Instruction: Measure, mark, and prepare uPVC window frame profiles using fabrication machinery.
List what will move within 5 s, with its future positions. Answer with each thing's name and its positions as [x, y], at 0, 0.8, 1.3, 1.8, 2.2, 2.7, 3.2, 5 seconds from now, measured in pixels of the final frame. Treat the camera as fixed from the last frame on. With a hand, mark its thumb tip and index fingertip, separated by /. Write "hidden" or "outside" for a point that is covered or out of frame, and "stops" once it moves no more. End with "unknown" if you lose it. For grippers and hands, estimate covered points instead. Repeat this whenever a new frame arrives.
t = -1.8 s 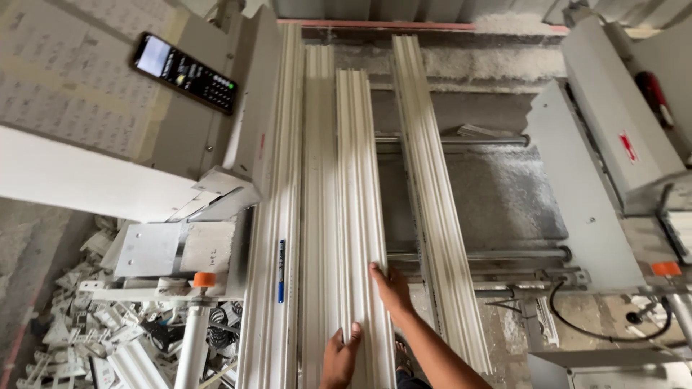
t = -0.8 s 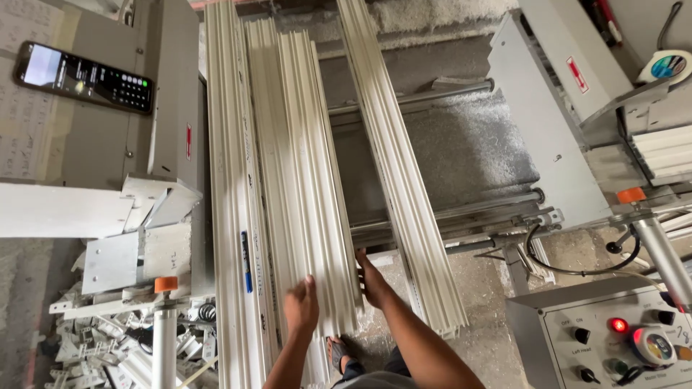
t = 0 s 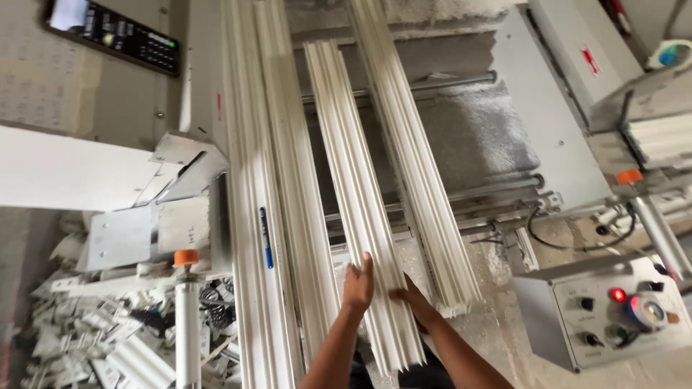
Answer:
short white uPVC profile bundle: [357, 194] [558, 213] outside outside outside outside outside outside

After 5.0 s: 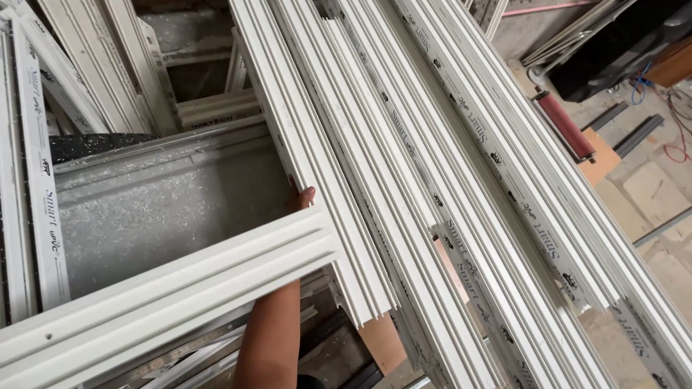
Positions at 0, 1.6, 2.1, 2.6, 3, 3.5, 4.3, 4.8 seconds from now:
left hand: [313, 192]/[297, 176] outside outside outside unknown

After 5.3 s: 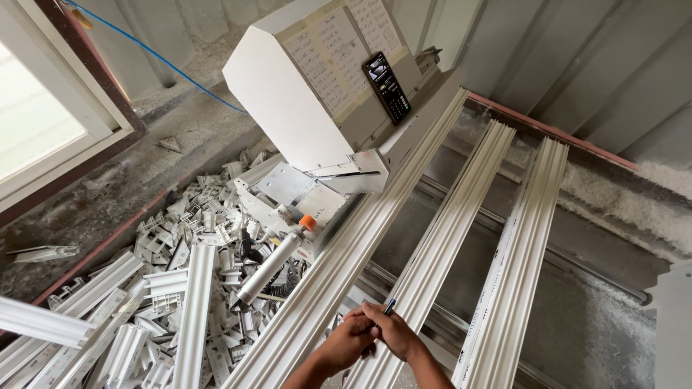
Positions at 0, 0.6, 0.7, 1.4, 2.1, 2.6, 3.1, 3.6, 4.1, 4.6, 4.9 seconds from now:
white uPVC profile: [443, 243] [443, 243] [443, 243] [443, 243] [443, 243] [443, 243] [443, 243] [443, 243] [443, 243] [443, 243] [493, 271]
white uPVC profile: [521, 259] [521, 259] [521, 259] [521, 259] [521, 259] [521, 259] [521, 259] [521, 259] [521, 259] [512, 323] [519, 326]
blue and black pen: [384, 312] [412, 183] [425, 130] [344, 14] [367, 21] [451, 316] outside outside outside [383, 359] [395, 352]
left hand: [378, 327]/[384, 335] [364, 290]/[340, 264] [360, 297]/[338, 264] [348, 284]/[348, 273] [361, 293]/[346, 272] [358, 292]/[354, 274] outside outside outside outside/[371, 357] outside/[372, 347]
right hand: [368, 301]/[348, 319] [429, 163]/[391, 175] [404, 114]/[392, 118] [321, 27]/[325, 22] [346, 25]/[352, 22] [439, 311]/[429, 314] outside outside outside [494, 383]/[492, 380] [523, 354]/[528, 358]

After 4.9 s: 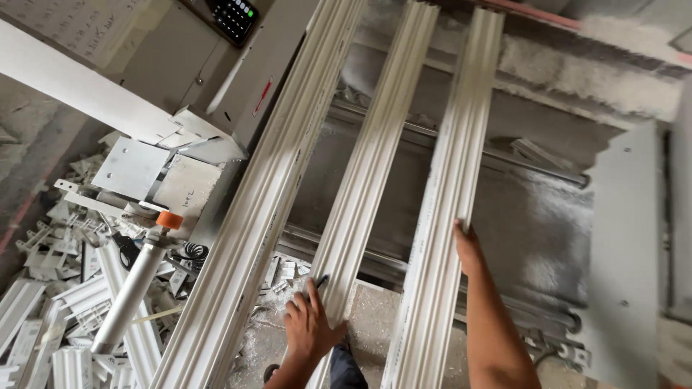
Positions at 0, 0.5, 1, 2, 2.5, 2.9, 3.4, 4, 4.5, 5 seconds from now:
white uPVC profile: [368, 178] [364, 155] [332, 162] [310, 227] [310, 227] [310, 227] [310, 227] [310, 227] hidden hidden
white uPVC profile: [449, 194] [405, 153] [375, 140] [362, 239] [362, 239] [362, 239] [362, 239] [362, 239] hidden hidden
left hand: [345, 328]/[305, 281] [350, 312]/[318, 288] [337, 307]/[316, 288] [321, 357]/[325, 353] [134, 118]/[112, 108] [426, 342]/[430, 315] [418, 348]/[427, 337] outside outside outside
right hand: [456, 220]/[464, 219] [407, 191]/[416, 187] [378, 175]/[388, 171] [363, 337]/[353, 344] [399, 317]/[387, 321] [425, 327]/[397, 324] outside outside outside outside

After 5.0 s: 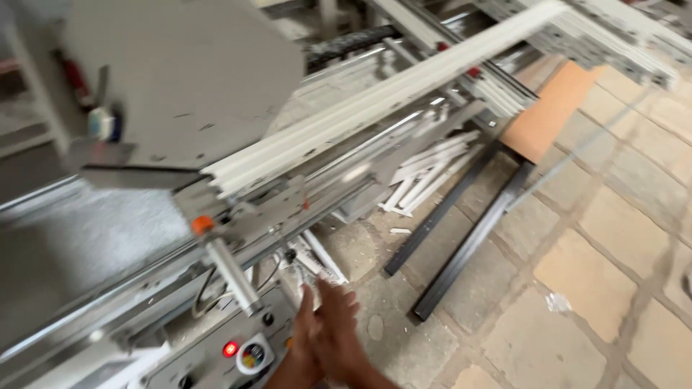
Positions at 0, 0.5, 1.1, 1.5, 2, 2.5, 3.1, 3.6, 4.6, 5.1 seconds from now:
grey sliding saw head with control panel: [162, 119] [162, 119] [201, 183] [212, 199] [180, 209] [174, 207] [149, 225] [157, 214] [199, 147] [222, 170]
left hand: [303, 289]/[347, 288] [265, 289]/[262, 288] [238, 338]/[208, 363] [244, 358]/[210, 386] [249, 371]/outside [259, 367]/outside outside [240, 384]/outside outside outside
right hand: [323, 306]/[332, 282] [332, 284]/[334, 281] [344, 222]/[340, 226] [338, 237]/[335, 248] [332, 234]/[333, 244] [336, 230]/[338, 244] [298, 240]/[313, 243] [303, 241]/[299, 243] [233, 271]/[247, 260] [250, 269]/[267, 272]

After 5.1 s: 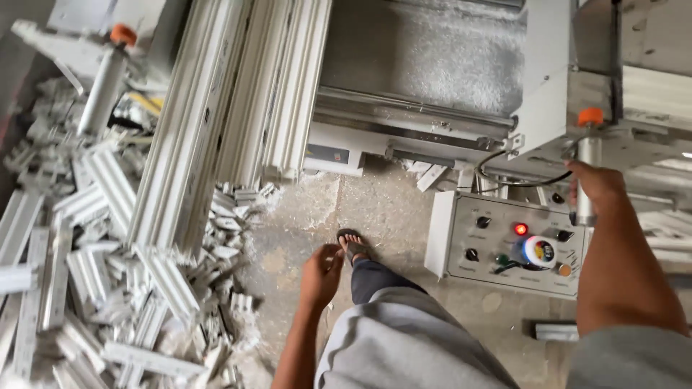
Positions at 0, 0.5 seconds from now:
grey sliding saw head with control panel: [589, 65] [579, 79]
left hand: [341, 252]/[339, 248] [408, 167]/[412, 146]

